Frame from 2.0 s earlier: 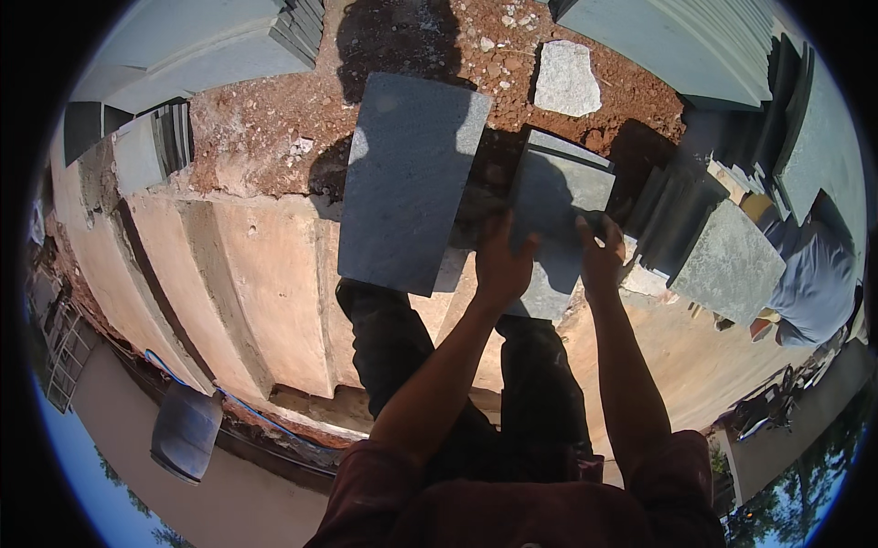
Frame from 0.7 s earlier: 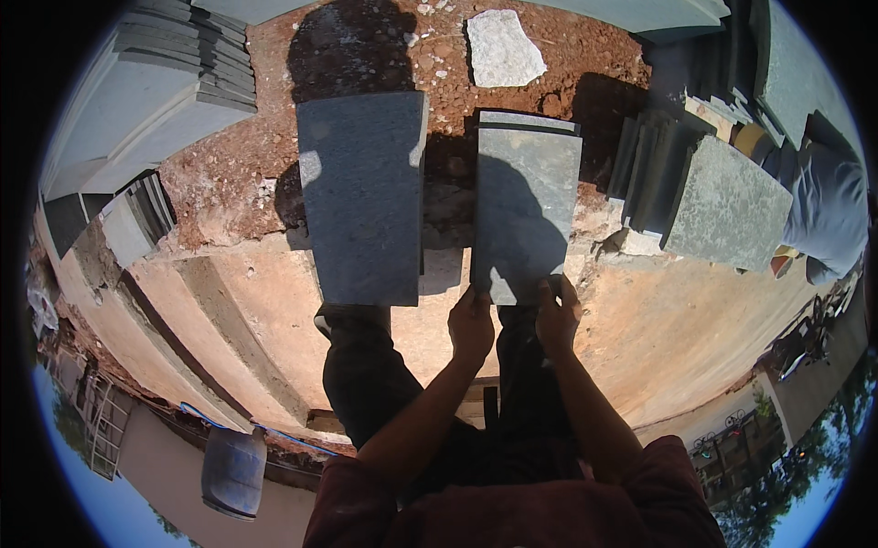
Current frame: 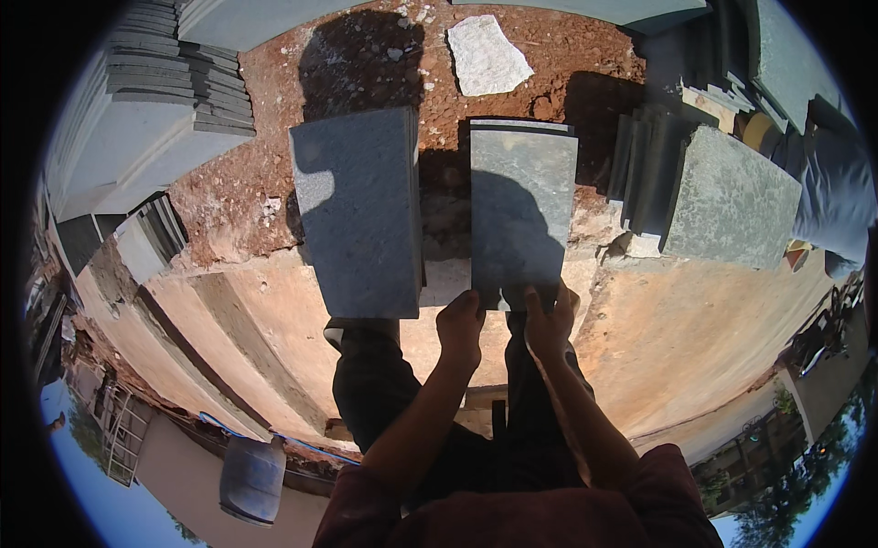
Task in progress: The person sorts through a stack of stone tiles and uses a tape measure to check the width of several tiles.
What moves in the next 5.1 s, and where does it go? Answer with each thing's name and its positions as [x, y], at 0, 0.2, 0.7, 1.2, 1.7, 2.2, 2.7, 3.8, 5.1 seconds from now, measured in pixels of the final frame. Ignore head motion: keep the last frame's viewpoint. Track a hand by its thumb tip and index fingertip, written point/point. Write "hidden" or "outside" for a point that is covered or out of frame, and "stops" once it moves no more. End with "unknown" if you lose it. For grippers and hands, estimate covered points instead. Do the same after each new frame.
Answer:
small stack of gray-green stone tiles: [521, 212] [522, 210] [518, 192] [522, 185] [523, 187] [521, 204] stops
left hand: [475, 296]/[477, 305] [477, 289]/[481, 302] [496, 266]/[489, 269] [495, 258]/[488, 247] [494, 253]/[488, 245] [476, 260]/[474, 249] [334, 373]/[336, 356] [287, 423]/[284, 420] [332, 401]/[326, 391]
right hand: [529, 292]/[555, 275] [526, 290]/[557, 273] [529, 264]/[559, 257] [530, 252]/[546, 251] [525, 250]/[540, 248] [473, 224]/[498, 214] [334, 316]/[363, 270] [510, 417]/[535, 398] [518, 452]/[525, 446]

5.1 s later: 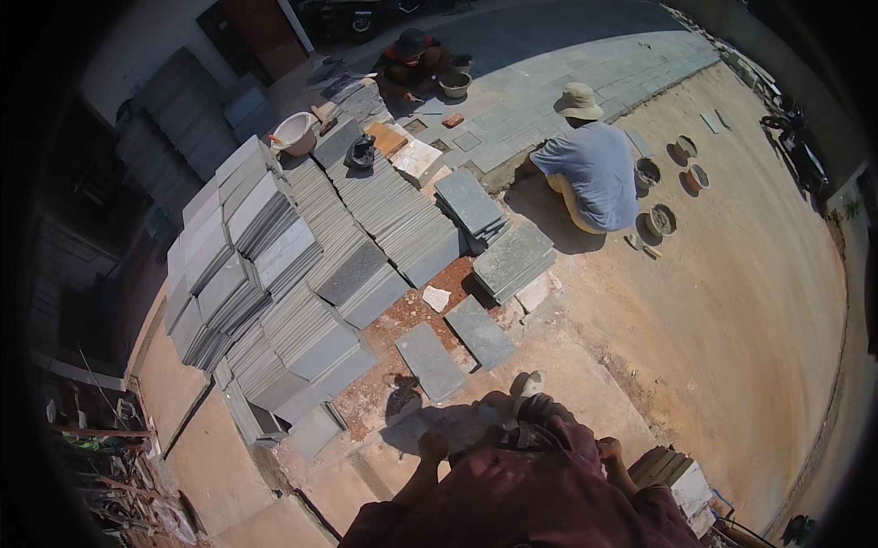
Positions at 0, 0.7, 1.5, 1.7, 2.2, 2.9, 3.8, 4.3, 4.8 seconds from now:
left hand: [444, 438]/[441, 439] [500, 391]/[494, 393] [534, 344]/[528, 345] [536, 351]/[528, 353] [539, 375]/[532, 379] [558, 309]/[547, 319] [556, 479]/[565, 489] [439, 533]/[457, 539] outside
right hand: [589, 442]/[597, 440] [647, 392]/[647, 395] [645, 395]/[642, 401] [660, 382]/[658, 386] [662, 350]/[660, 355] [657, 300]/[657, 306] [535, 360]/[539, 357] [504, 389]/[515, 373] [256, 471]/[260, 458]

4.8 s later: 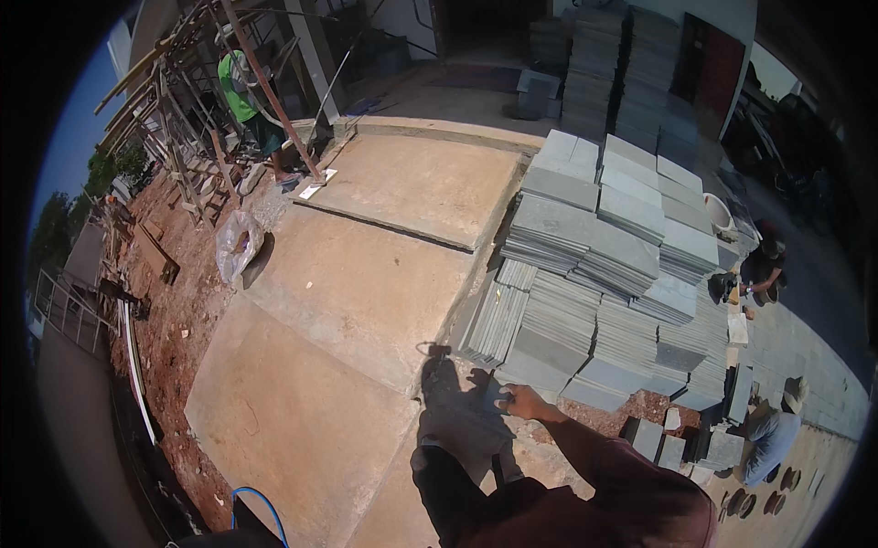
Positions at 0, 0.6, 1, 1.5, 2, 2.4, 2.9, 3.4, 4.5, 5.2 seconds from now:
black and silver tape measure: hidden hidden hidden hidden hidden [739, 172] [739, 172] [739, 172] [701, 86] [583, 30]
left hand: [431, 531]/[431, 540] [334, 285]/[326, 298] [332, 232]/[326, 241] [402, 114]/[393, 114] [505, 58]/[496, 60] [584, 43]/[579, 44] [655, 38]/[651, 30] [663, 58]/[661, 45] [620, 16]/[613, 5] [586, 33]/[584, 37]
right hand: [503, 402]/[510, 392] [510, 408]/[523, 419] [478, 261]/[490, 281] [498, 168]/[503, 179] [542, 112]/[543, 125] [614, 80]/[615, 90] [682, 112]/[682, 121] [731, 172]/[736, 175] [704, 92]/[705, 101] [577, 29]/[590, 36]

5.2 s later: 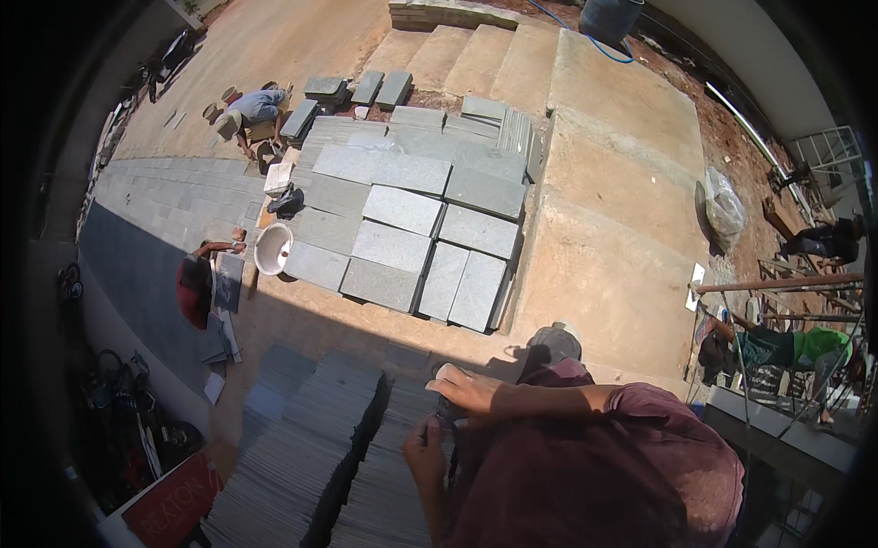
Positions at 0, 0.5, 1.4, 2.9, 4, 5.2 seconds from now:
black and silver tape measure: [447, 407] [675, 240] [623, 32] [383, 30] [367, 79] [371, 78]
left hand: [436, 421]/[440, 418] [657, 252]/[655, 260] [613, 44]/[610, 45] [420, 54]/[419, 58] [404, 85]/[405, 88] [404, 87]/[405, 89]
right hand: [460, 420]/[434, 384] [672, 251]/[670, 232] [620, 51]/[621, 41] [386, 34]/[380, 34] [371, 80]/[365, 84] [375, 79]/[370, 84]

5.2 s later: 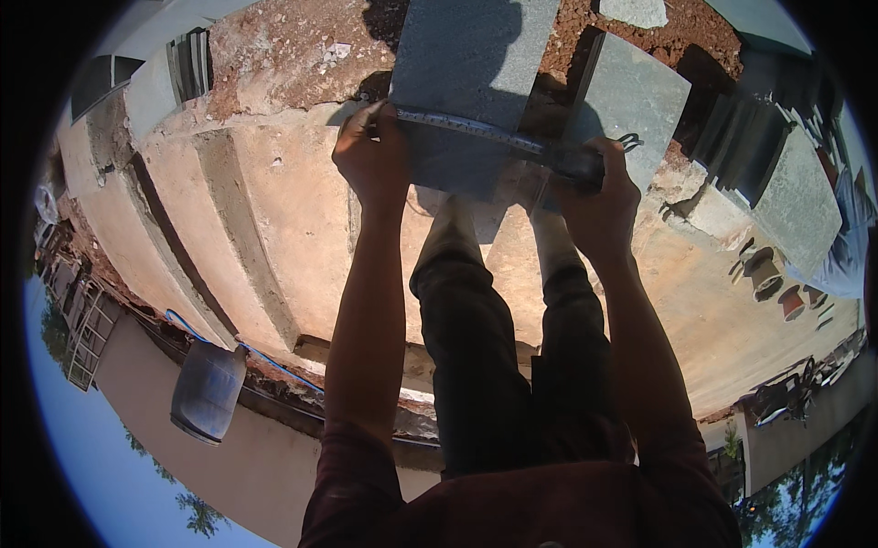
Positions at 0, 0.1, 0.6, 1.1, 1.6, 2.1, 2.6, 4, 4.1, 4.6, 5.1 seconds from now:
black and silver tape measure: [580, 164] [579, 167] [659, 254] [669, 222] [677, 227] [671, 227] [670, 226] [690, 189] [684, 184] stops
left hand: [387, 106]/[385, 99] [383, 109]/[379, 102] [546, 204]/[540, 197] [542, 164]/[536, 160] [547, 163]/[537, 159] [546, 162]/[538, 157] [547, 164]/[538, 158] [558, 198]/[536, 179] [553, 197]/[533, 179] [560, 201]/[533, 176] [559, 201]/[538, 181]
right hand: [557, 176]/[587, 144] [554, 180]/[583, 146] [628, 251]/[657, 236] [646, 223]/[667, 209] [654, 227]/[674, 214] [648, 225]/[671, 212] [645, 225]/[670, 213] [675, 179]/[674, 183] [664, 194]/[670, 198] [590, 212]/[616, 212] [592, 212]/[617, 213]

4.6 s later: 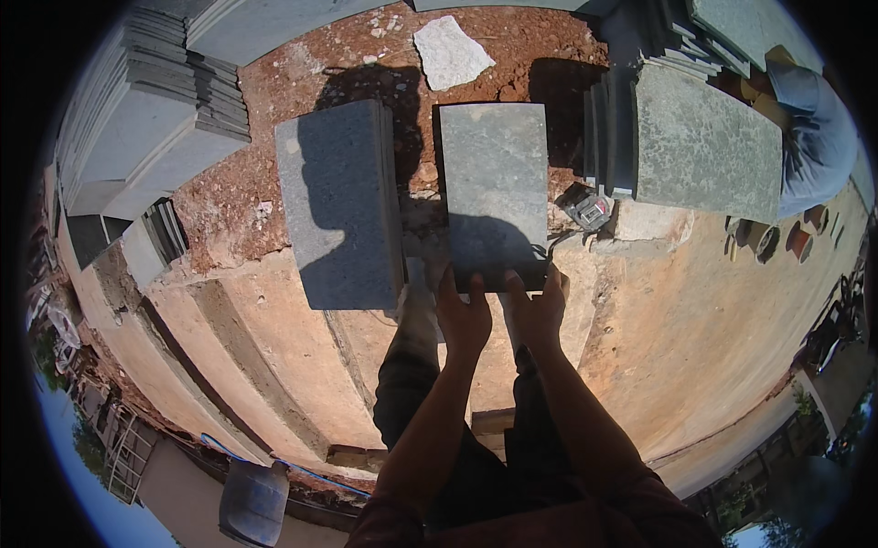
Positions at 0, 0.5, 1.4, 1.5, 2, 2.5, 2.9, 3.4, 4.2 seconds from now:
small stack of gray-green stone tiles: [495, 193] [493, 192] [494, 254] [523, 337] [577, 442] [667, 521] [719, 478] [756, 426] [809, 323]
left hand: [478, 277]/[452, 262] [474, 278]/[455, 266] [475, 350]/[467, 340] [497, 424]/[484, 401] [538, 447]/[512, 419] [649, 542]/[648, 536] [718, 496]/[725, 474] [764, 416]/[769, 395] [805, 312]/[797, 295]
right hand: [510, 276]/[543, 263] [505, 278]/[537, 267] [543, 280]/[531, 286] [561, 353]/[542, 350] [588, 458]/[594, 443] [665, 511]/[673, 492] [707, 485]/[717, 467] [747, 440]/[749, 428] [806, 335]/[799, 338]

